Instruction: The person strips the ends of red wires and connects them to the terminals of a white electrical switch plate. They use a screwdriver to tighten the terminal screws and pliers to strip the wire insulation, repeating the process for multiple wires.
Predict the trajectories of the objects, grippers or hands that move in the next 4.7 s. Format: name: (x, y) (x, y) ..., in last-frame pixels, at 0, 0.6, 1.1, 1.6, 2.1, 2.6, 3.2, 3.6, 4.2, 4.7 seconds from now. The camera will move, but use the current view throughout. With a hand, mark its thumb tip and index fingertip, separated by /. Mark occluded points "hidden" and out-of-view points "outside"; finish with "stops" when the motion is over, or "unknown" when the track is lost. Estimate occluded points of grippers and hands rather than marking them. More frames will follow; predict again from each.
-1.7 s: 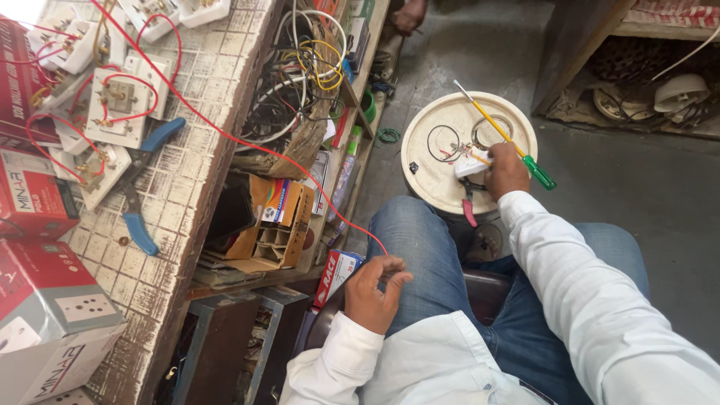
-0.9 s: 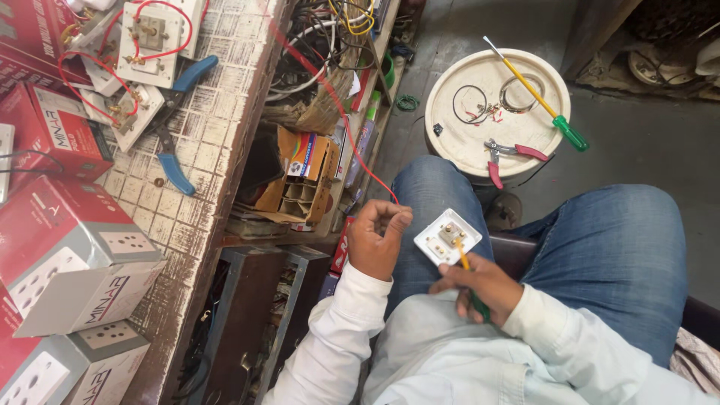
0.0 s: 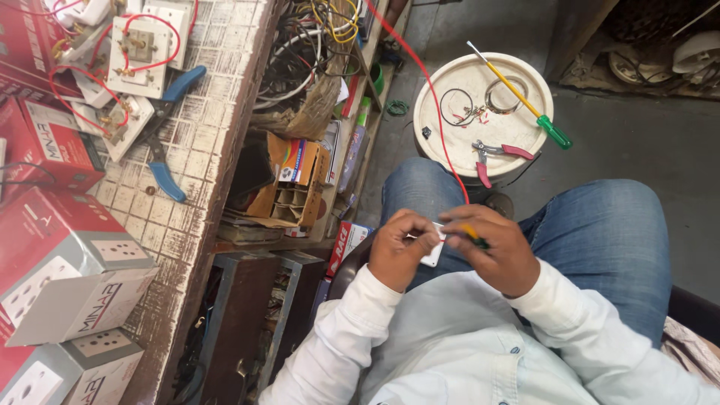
white switch plate: (433, 247) (433, 247) (433, 247) (433, 247) (433, 247) (433, 247) (427, 237) (429, 237) (441, 233) (444, 236)
small green-handled screwdriver: (471, 234) (463, 229) (482, 232) (489, 234) (496, 237) (489, 231) (438, 236) (430, 235) (438, 229) (436, 229)
long red wire: (433, 96) (407, 69) (639, 111) (393, 99) (410, 99) (318, 125) (428, 127) (392, 134) (376, 123) (374, 127)
left hand: (436, 235)/(434, 235) (457, 238)/(444, 232) (454, 241)/(446, 242) (444, 246)/(441, 236) (441, 239)/(446, 235) (444, 250)/(445, 245) (399, 243)/(405, 227) (405, 242)/(408, 234) (407, 243)/(411, 235) (409, 250)/(406, 235)
right hand: (454, 246)/(451, 231) (454, 241)/(475, 232) (463, 249)/(477, 243) (466, 243)/(489, 243) (461, 249)/(464, 242) (457, 258)/(460, 259) (436, 248)/(438, 238) (428, 247)/(435, 241) stops

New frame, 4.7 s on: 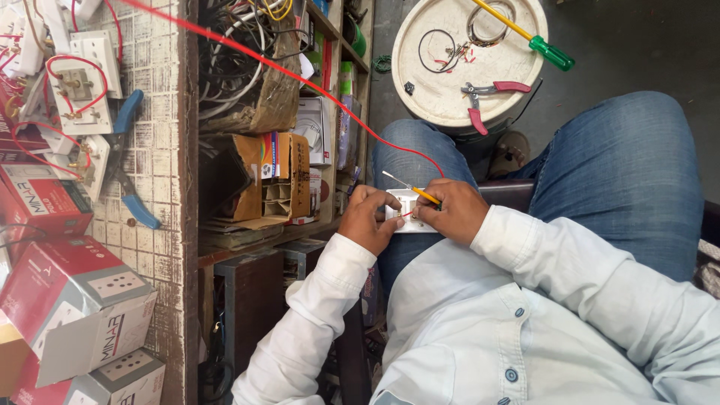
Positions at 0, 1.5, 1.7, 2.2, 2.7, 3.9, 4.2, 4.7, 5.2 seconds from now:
white switch plate: (411, 211) (401, 210) (402, 210) (405, 211) (406, 201) (379, 199) stops
small green-handled screwdriver: (425, 195) (411, 211) (414, 215) (417, 209) (467, 166) (395, 215) (392, 216) (384, 220) (419, 211)
long red wire: (335, 104) (316, 121) (359, 108) (332, 110) (369, 114) (370, 92) (368, 92) (361, 93) (344, 91)
left hand: (401, 222)/(396, 208) (399, 224)/(399, 208) (401, 225)/(399, 208) (400, 220)/(403, 211) (407, 210)/(391, 200) (387, 201)/(389, 189) (387, 201)/(389, 189) (388, 203)/(391, 187) (391, 205)/(379, 179)
right hand: (418, 214)/(423, 210) (414, 220)/(411, 211) (416, 221)/(409, 211) (416, 218)/(403, 199) (460, 188)/(458, 162) (463, 203)/(442, 197) (467, 210)/(441, 202) (443, 219)/(444, 202) (447, 189)/(455, 210)

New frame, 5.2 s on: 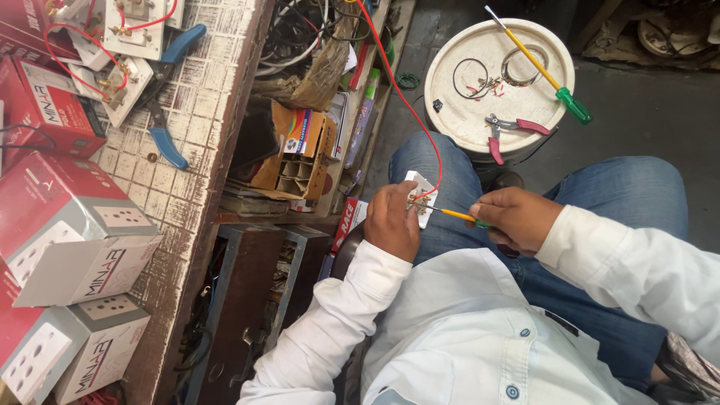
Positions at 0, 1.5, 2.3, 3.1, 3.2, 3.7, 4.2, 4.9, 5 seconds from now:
white switch plate: (420, 199) (425, 223) (426, 228) (447, 230) (447, 230) (447, 230) (447, 230) (428, 231) (426, 234)
small green-handled screwdriver: (461, 216) (496, 91) stops
long red wire: (399, 92) (339, 109) (358, 112) (297, 136) (274, 154) (279, 132) (324, 82) (274, 161) (239, 177)
pink-handled wire stripper pliers: (504, 130) (501, 133) (473, 246) (484, 234) (480, 232) (491, 226) (490, 221) (473, 228) (468, 243)
left hand: (413, 211)/(410, 183) (431, 219)/(441, 207) (442, 216)/(444, 209) (431, 202)/(424, 191) (432, 208)/(420, 201) (451, 221)/(433, 218) (477, 234)/(451, 217) (429, 240)/(413, 225) (425, 240)/(412, 232)
right hand: (471, 208)/(472, 230) (491, 161)/(518, 106) (485, 273)/(466, 236) (492, 260)/(479, 210) (486, 262)/(474, 209) (487, 252)/(484, 202) (493, 253)/(488, 212) (478, 253)/(468, 209) (474, 268)/(462, 224)

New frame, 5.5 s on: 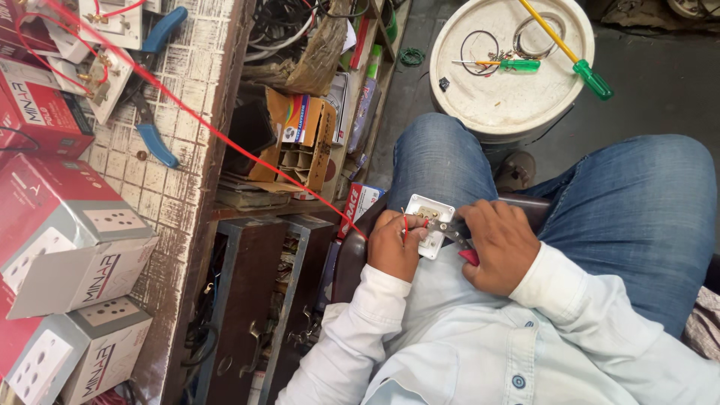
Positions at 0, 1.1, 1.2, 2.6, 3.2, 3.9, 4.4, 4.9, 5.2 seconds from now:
long red wire: (231, 143) (232, 133) (238, 127) (262, 91) (265, 100) (249, 148) (263, 106) (260, 113) (266, 107)
pink-handled wire stripper pliers: (459, 240) (455, 227) (475, 205) (505, 98) stops
left hand: (423, 231)/(422, 224) (420, 220)/(418, 216) (422, 221)/(421, 216) (421, 209)/(414, 207) (421, 198)/(405, 204) (429, 217)/(432, 212) (419, 224)/(428, 211) (422, 217)/(428, 207) (421, 216)/(428, 206)
right hand: (470, 263)/(460, 213) (466, 256)/(450, 221) (481, 229)/(469, 197) (434, 218)/(428, 209) (430, 220)/(439, 215) (439, 222)/(439, 215) stops

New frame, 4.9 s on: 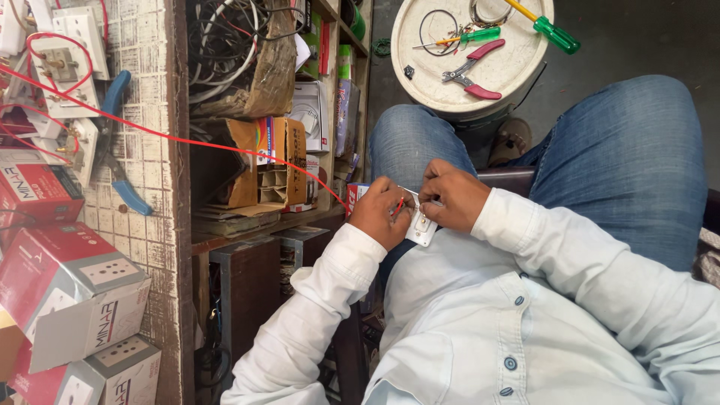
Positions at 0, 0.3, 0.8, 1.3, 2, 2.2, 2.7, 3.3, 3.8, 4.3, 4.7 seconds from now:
white switch plate: (419, 220) (420, 221) (420, 222) (420, 223) (416, 222) (416, 221) (409, 223) (399, 241) stops
long red wire: (225, 147) (229, 141) (229, 157) (230, 154) (229, 161) (227, 159) (222, 161) (284, 98) (400, 71) (527, 91) (590, 76)
left hand: (406, 212)/(410, 201) (405, 212)/(409, 200) (406, 212)/(408, 201) (410, 213)/(407, 201) (406, 212)/(408, 201) (410, 213)/(405, 204) (405, 218)/(405, 188) (406, 205)/(416, 186) (418, 218)/(419, 202) (398, 191)/(401, 197) (408, 230)/(403, 220)
right hand: (425, 210)/(423, 202) (423, 210)/(422, 203) (421, 209)/(420, 202) (422, 212)/(420, 203) (419, 210)/(422, 204) (419, 210)/(422, 205) (422, 213)/(421, 205) (422, 204)/(404, 185) (431, 225)/(434, 219) (435, 214)/(451, 211) (437, 229)/(458, 222)

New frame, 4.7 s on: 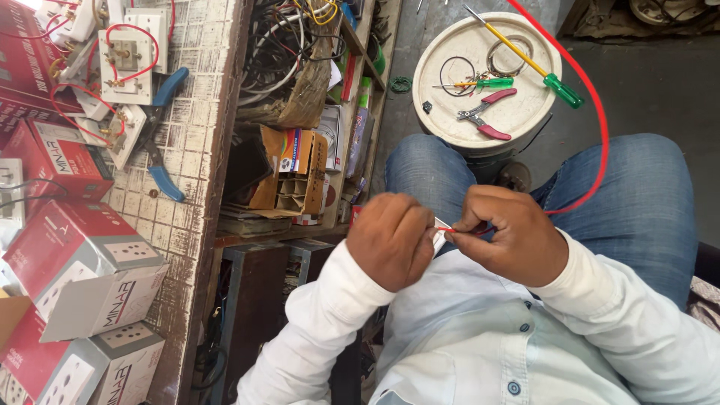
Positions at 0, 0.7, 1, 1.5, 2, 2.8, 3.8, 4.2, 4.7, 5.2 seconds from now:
white switch plate: (439, 235) (439, 235) (423, 233) (419, 231) (420, 230) (420, 232) (421, 231) (421, 231) (420, 230) (429, 221)
long red wire: (600, 113) (513, 107) (473, 89) (454, 97) (439, 103) (433, 103) (428, 107) (428, 108) (426, 108) (402, 111)
left hand: (425, 235)/(421, 225) (428, 236)/(425, 226) (414, 209)/(418, 218) (405, 221)/(414, 209) (409, 221)/(409, 214) (407, 224)/(414, 210) (413, 233)/(411, 218) (414, 233)/(410, 217) (413, 230)/(409, 219) (421, 234)/(415, 210)
right hand: (451, 238)/(471, 233) (443, 252)/(451, 249) (442, 226)/(442, 219) (434, 218)/(431, 211) (430, 216)/(428, 210) (428, 213)/(428, 209) (426, 223)/(426, 216) (429, 225)/(427, 218) (429, 226)/(428, 218) (483, 165)/(478, 162)

